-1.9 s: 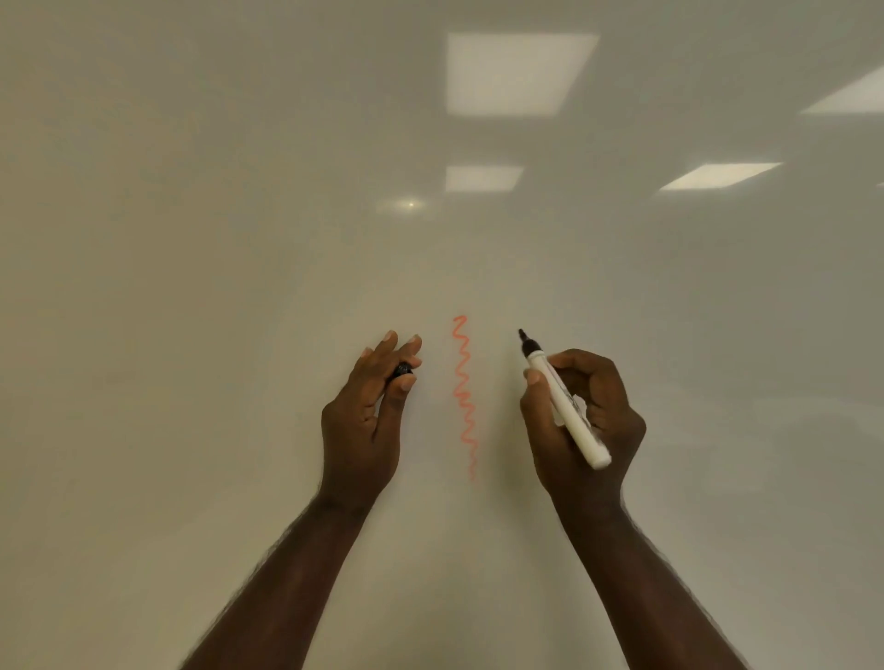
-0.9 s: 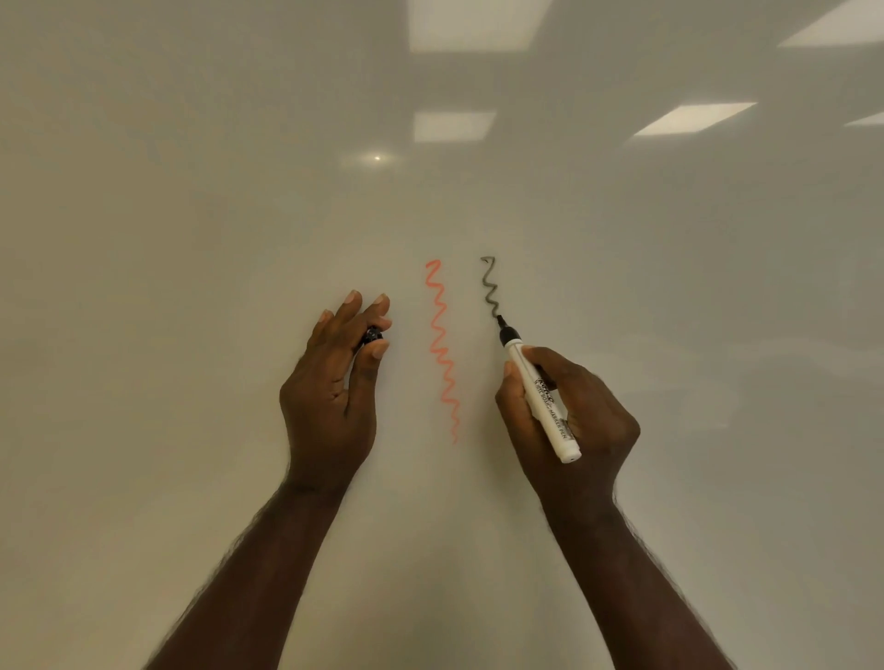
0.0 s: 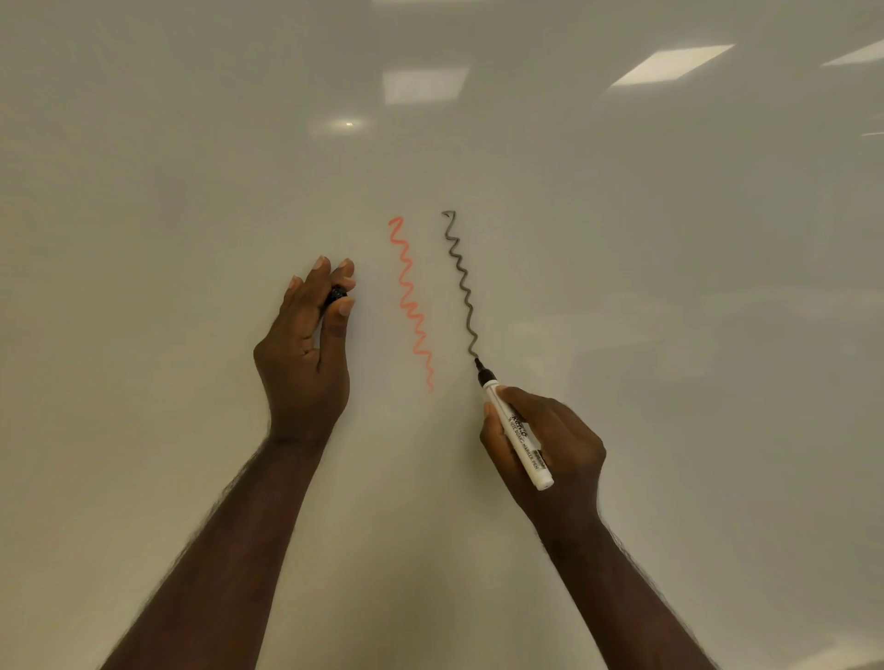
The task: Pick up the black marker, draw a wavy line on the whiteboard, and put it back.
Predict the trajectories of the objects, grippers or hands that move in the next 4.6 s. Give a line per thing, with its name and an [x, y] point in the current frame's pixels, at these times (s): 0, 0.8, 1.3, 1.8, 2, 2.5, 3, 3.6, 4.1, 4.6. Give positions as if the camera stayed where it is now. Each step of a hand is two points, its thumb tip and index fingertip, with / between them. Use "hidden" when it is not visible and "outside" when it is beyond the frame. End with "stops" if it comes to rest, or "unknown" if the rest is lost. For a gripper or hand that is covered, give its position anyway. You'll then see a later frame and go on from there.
black whiteboard marker: [514, 424] [538, 498] outside outside outside outside outside outside outside outside
black marker cap: [337, 294] [329, 453] [327, 666] outside outside outside outside outside outside outside
left hand: [339, 299]/[336, 265] [324, 451]/[335, 423] [317, 661]/[340, 647] outside outside outside outside outside outside outside
right hand: [501, 404]/[509, 390] [511, 488]/[509, 461] outside outside outside outside outside outside outside outside

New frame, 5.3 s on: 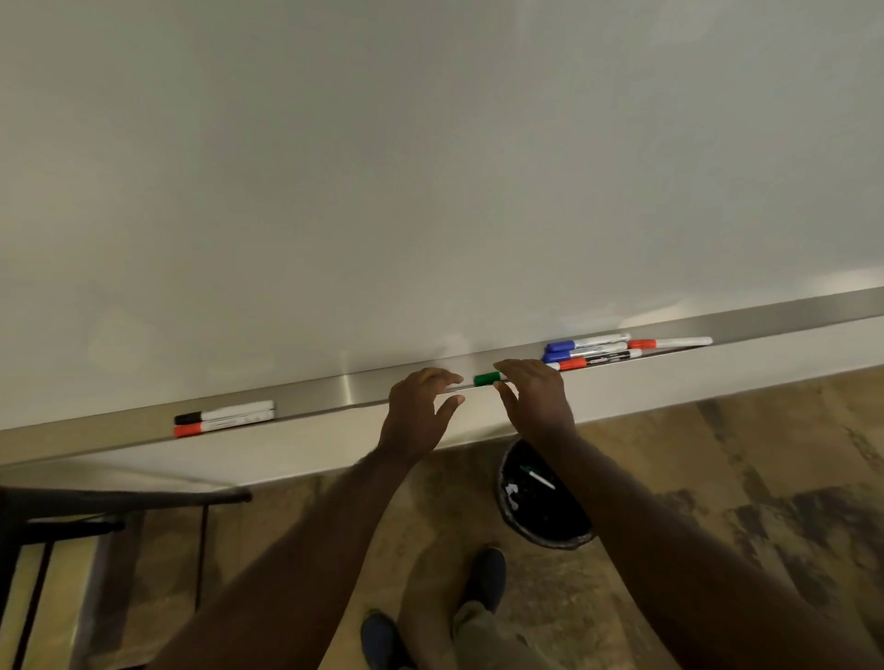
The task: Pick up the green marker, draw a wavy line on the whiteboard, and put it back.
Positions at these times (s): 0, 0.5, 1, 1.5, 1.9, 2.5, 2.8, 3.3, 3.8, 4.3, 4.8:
green whiteboard marker: [500, 376] [511, 375] [503, 370] [419, 361] [282, 381] [93, 368] [108, 365] [199, 285] outside hidden hidden
green marker cap: [486, 378] [490, 378] [482, 372] [400, 350] [258, 355] [53, 337] [68, 329] outside hidden hidden hidden
left hand: [462, 393]/[461, 380] [497, 383]/[491, 364] [488, 370]/[486, 357] [392, 340]/[407, 337] [228, 345]/[261, 321] outside/[34, 294] outside/[2, 283] outside unknown
right hand: [501, 386]/[500, 366] [530, 394]/[524, 371] [520, 375]/[509, 359] [429, 372]/[418, 367] [280, 375]/[263, 394] [94, 366]/[96, 401] [108, 376]/[129, 416] [205, 287]/[157, 283] unknown

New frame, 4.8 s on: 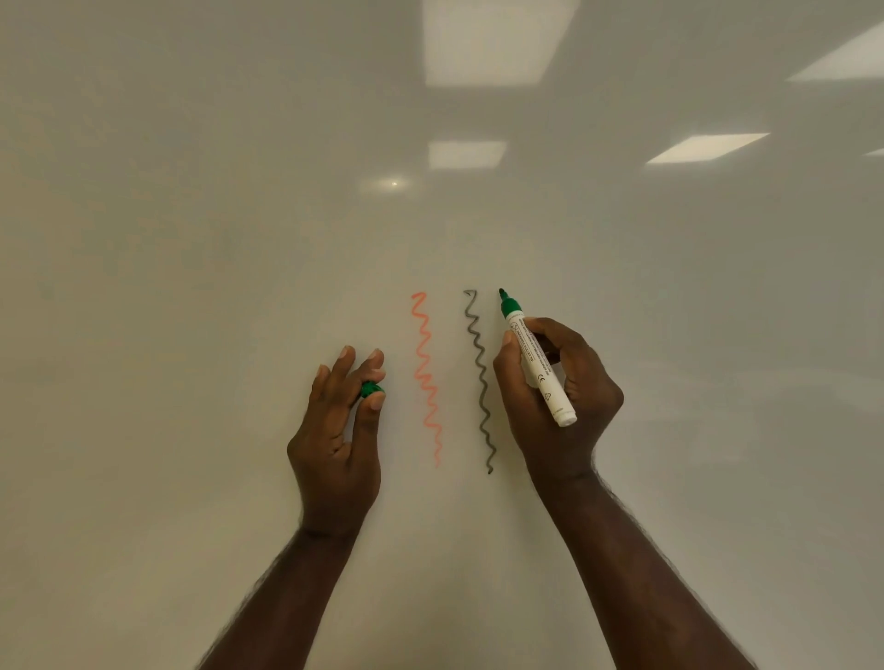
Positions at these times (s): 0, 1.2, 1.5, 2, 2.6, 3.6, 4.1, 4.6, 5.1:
green whiteboard marker: [536, 359] [553, 447] [550, 481] [551, 530] [582, 572] outside outside outside outside
green marker cap: [370, 390] [375, 393] [374, 393] [374, 394] [354, 435] outside outside outside outside
left hand: [373, 391]/[371, 363] [376, 394]/[374, 370] [375, 399]/[371, 370] [374, 400]/[369, 370] [353, 441]/[357, 413] outside outside outside outside
right hand: [520, 337]/[530, 324] [537, 420]/[546, 416] [534, 452]/[546, 444] [537, 500]/[550, 495] [558, 545]/[571, 532] outside outside outside outside

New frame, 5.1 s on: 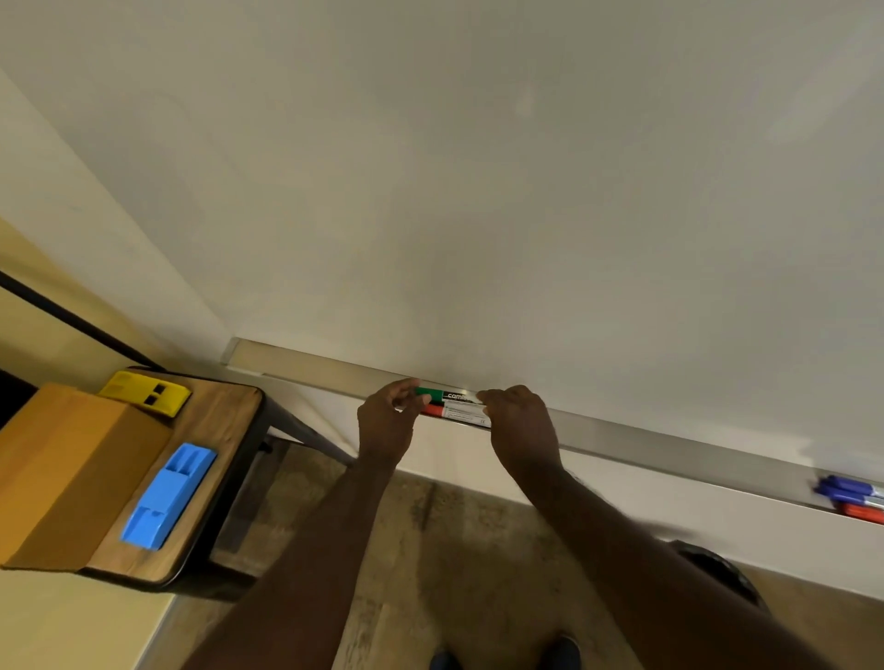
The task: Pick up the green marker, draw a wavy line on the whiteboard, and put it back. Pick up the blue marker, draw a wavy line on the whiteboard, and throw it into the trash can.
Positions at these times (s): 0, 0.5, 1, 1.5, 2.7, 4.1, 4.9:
green whiteboard marker: [454, 397] [454, 394] [456, 392] [460, 396] [483, 402] stops
left hand: [422, 395]/[415, 384] [426, 386]/[419, 379] [429, 388]/[422, 382] [431, 388]/[425, 385] [475, 439]/[456, 393] [873, 513]/[846, 478] [882, 507]/[845, 468]
right hand: [496, 424]/[481, 402] [485, 417]/[478, 397] [487, 428]/[478, 403] [487, 423]/[484, 407] [521, 449]/[549, 410] outside outside

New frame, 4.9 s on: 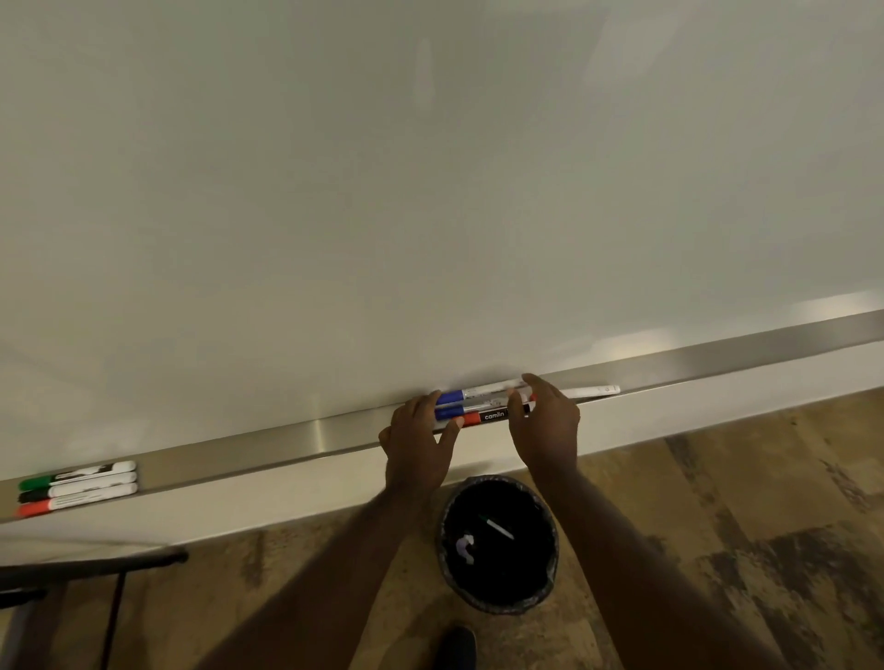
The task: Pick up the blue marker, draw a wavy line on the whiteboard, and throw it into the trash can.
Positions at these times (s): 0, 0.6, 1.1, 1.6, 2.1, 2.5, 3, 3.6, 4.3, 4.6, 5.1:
blue whiteboard marker: [482, 390] [366, 407] [48, 391] outside outside outside hidden hidden hidden hidden outside
blue marker cap: [449, 397] [311, 403] outside outside outside hidden hidden hidden hidden hidden hidden
left hand: [455, 415]/[435, 390] [286, 411]/[279, 396] outside outside unknown
right hand: [511, 393]/[524, 377] [378, 429]/[383, 429] outside outside outside outside unknown

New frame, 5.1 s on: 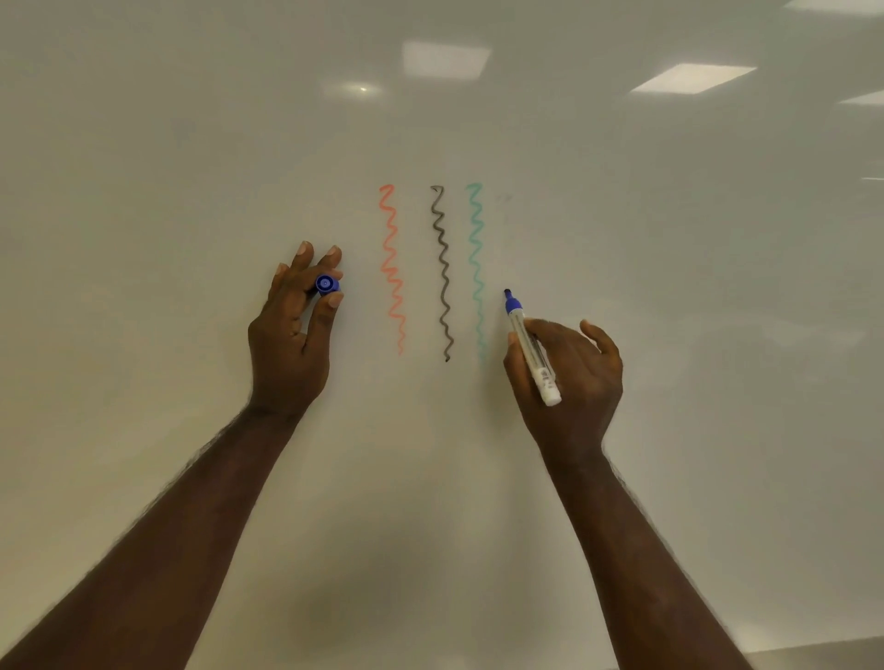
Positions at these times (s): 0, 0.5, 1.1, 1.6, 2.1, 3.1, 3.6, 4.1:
blue whiteboard marker: [532, 348] [526, 404] [505, 516] [442, 647] outside outside outside outside
blue marker cap: [326, 285] [327, 307] [352, 471] [356, 634] outside outside outside outside
left hand: [331, 291]/[332, 266] [335, 317]/[333, 293] [357, 484]/[358, 470] [354, 641]/[366, 622] outside/[357, 659] outside outside outside
right hand: [527, 334]/[532, 331] [522, 391]/[529, 387] [493, 518]/[489, 498] [443, 639]/[444, 638] outside/[415, 664] outside outside outside

